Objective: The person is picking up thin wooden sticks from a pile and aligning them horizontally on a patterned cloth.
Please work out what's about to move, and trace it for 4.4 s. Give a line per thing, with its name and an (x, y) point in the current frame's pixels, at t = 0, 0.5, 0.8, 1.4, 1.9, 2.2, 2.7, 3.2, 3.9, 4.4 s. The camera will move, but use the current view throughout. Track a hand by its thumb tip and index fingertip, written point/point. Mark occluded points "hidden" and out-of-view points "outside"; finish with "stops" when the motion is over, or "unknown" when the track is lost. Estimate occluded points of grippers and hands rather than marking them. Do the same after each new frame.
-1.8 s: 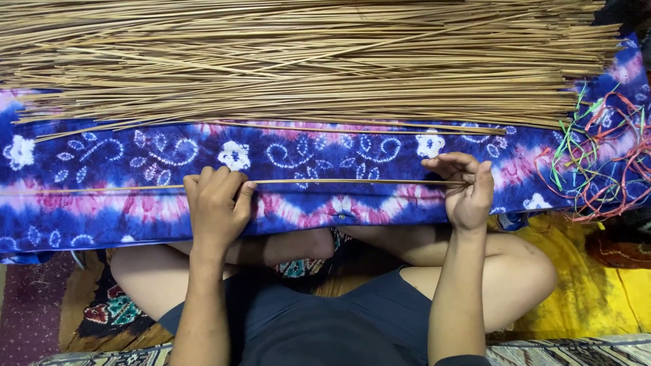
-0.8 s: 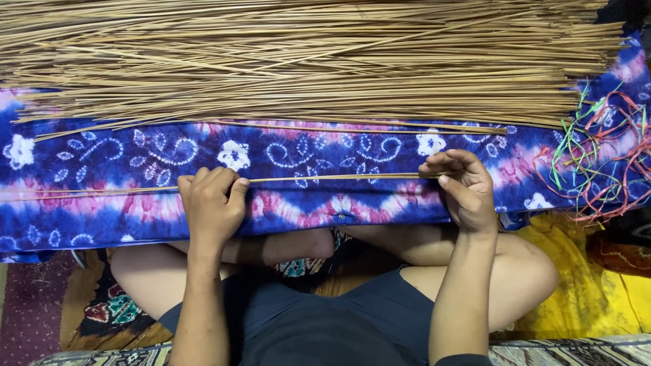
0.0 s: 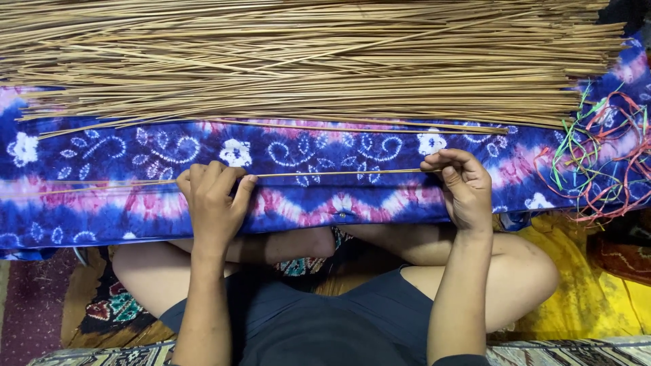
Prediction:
left hand: (257, 175)/(245, 178) (255, 172)/(246, 175) (254, 172)/(245, 176) (258, 175)/(255, 176) (257, 178)/(251, 181) (259, 183)/(252, 188) (256, 181)/(250, 189) (263, 184)/(252, 192) (266, 184)/(252, 192) (264, 179)/(253, 179)
right hand: (447, 166)/(443, 152) (450, 163)/(442, 152) (449, 164)/(442, 152) (493, 157)/(460, 139) (490, 157)/(442, 144) (490, 160)/(442, 146) (456, 180)/(439, 162) (493, 160)/(455, 140) (472, 162)/(430, 157) (417, 176)/(414, 172)

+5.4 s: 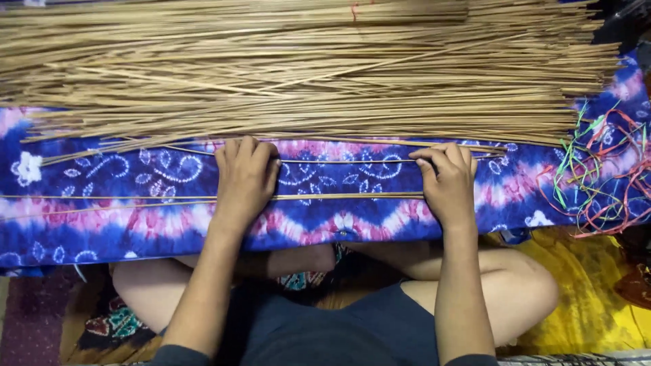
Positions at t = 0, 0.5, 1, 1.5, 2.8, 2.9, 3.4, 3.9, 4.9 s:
single thin wooden stick: (297, 162) (284, 175) (268, 198) (280, 211) (247, 216) (231, 224) (299, 231) (199, 232) (228, 229)
left hand: (277, 164)/(273, 156) (243, 180)/(228, 184) (227, 202)/(214, 208) (240, 213)/(229, 218) (236, 213)/(227, 217) (267, 218)/(259, 221) (287, 227)/(279, 227) (276, 218)/(268, 226) (263, 223)/(260, 222)
right hand: (417, 161)/(410, 158) (422, 163)/(421, 165) (375, 189)/(382, 190) (366, 203)/(366, 202) (371, 212)/(366, 211) (342, 216)/(338, 214) (330, 229)/(326, 228) (325, 216)/(325, 219) (349, 218)/(343, 216)

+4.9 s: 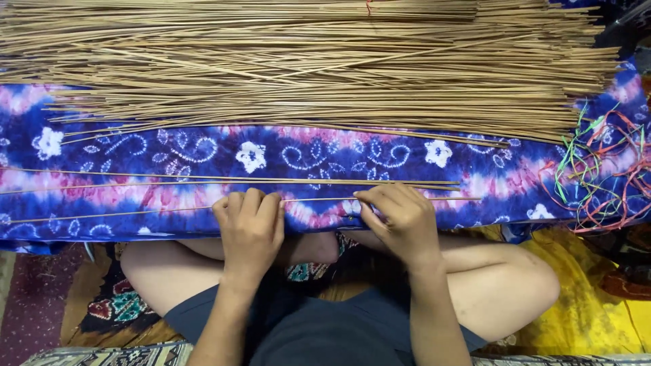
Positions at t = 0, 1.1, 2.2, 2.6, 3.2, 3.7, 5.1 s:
single thin wooden stick: (249, 203) (237, 200) (251, 186) (236, 191) (249, 185) (261, 169) (293, 184)
left hand: (281, 202)/(278, 201) (275, 197)/(270, 195) (217, 192)/(209, 195) (212, 194)/(204, 197) (242, 184)/(227, 189) (243, 172)/(223, 177) (256, 185)/(249, 189)
right hand: (364, 200)/(359, 198) (363, 192)/(360, 192) (400, 193)/(394, 191) (401, 192)/(395, 191) (393, 187)/(388, 187) (416, 177)/(410, 178) (381, 186)/(376, 187)

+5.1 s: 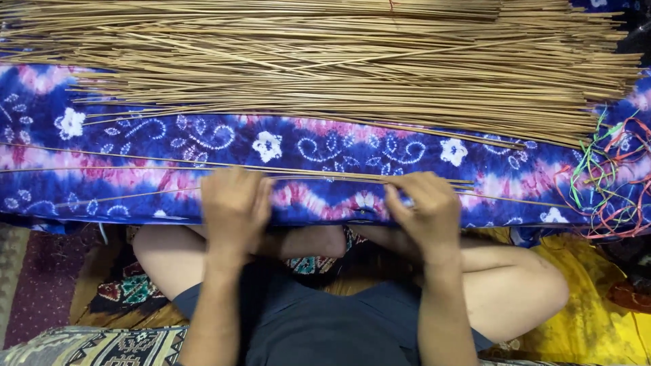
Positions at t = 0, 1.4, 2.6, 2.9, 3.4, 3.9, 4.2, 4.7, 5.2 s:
single thin wooden stick: (305, 178) (276, 189) (263, 185) (259, 178) (262, 176) (270, 167) (274, 165) (280, 170) (281, 173)
left hand: (268, 177)/(261, 182) (299, 190)/(293, 190) (291, 187)/(286, 183) (258, 181)/(249, 179) (266, 176)/(259, 176) (262, 167)/(254, 168) (251, 164)/(244, 164) (267, 167)/(257, 164) (270, 172)/(255, 169)
right hand: (392, 185)/(388, 185) (370, 192)/(365, 191) (368, 193)/(363, 188) (395, 185)/(390, 182) (392, 182)/(387, 181) (418, 176)/(417, 174) (430, 178)/(429, 175) (448, 186)/(437, 175) (450, 188)/(446, 180)

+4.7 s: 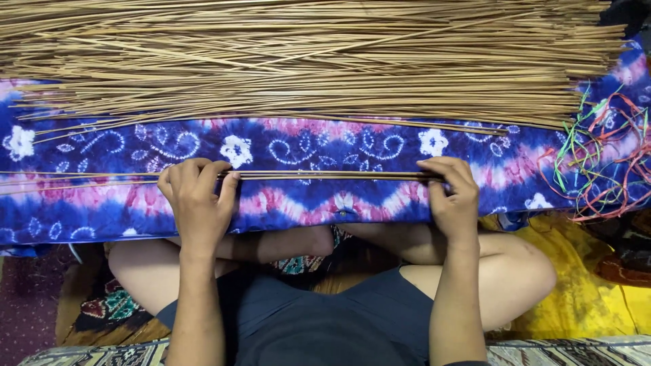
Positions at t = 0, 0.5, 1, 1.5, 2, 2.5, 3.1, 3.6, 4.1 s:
small bunch of thin wooden sticks: (271, 177) (269, 176) (269, 178) (271, 158) (269, 159) (271, 168) (271, 168) (272, 163) (271, 163)
single thin wooden stick: (254, 172) (256, 175) (257, 176) (260, 156) (260, 158) (261, 157) (263, 165) hidden hidden
left hand: (240, 170)/(229, 168) (245, 174)/(229, 173) (248, 176)/(229, 176) (248, 155)/(238, 158) (243, 157)/(232, 161) (244, 156)/(235, 161) (260, 169)/(246, 161) (256, 163)/(236, 166) (254, 163)/(234, 166)
right hand: (428, 177)/(417, 167) (431, 178)/(426, 171) (427, 181)/(424, 177) (431, 158)/(428, 156) (441, 158)/(439, 150) (445, 161)/(440, 154) (433, 172)/(423, 164) (421, 172)/(414, 163) (423, 164)/(418, 158)

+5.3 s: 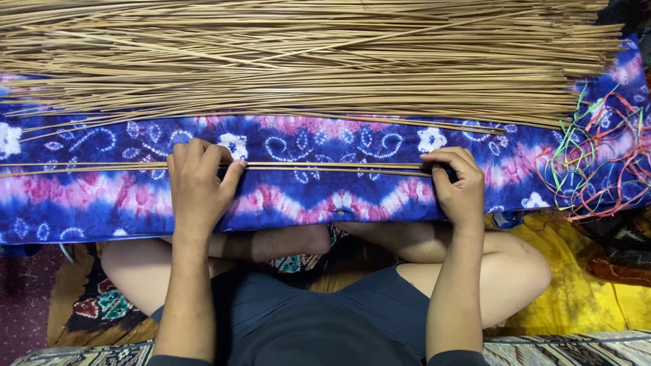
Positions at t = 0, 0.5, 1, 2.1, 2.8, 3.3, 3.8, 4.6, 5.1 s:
right hand: (433, 166)/(422, 163) (435, 180)/(417, 159) (419, 165)/(410, 158) (422, 161)/(418, 156) (430, 160)/(427, 155) (487, 132)/(438, 117) (446, 138)/(409, 144) (423, 142)/(408, 139) (425, 155)/(421, 137)

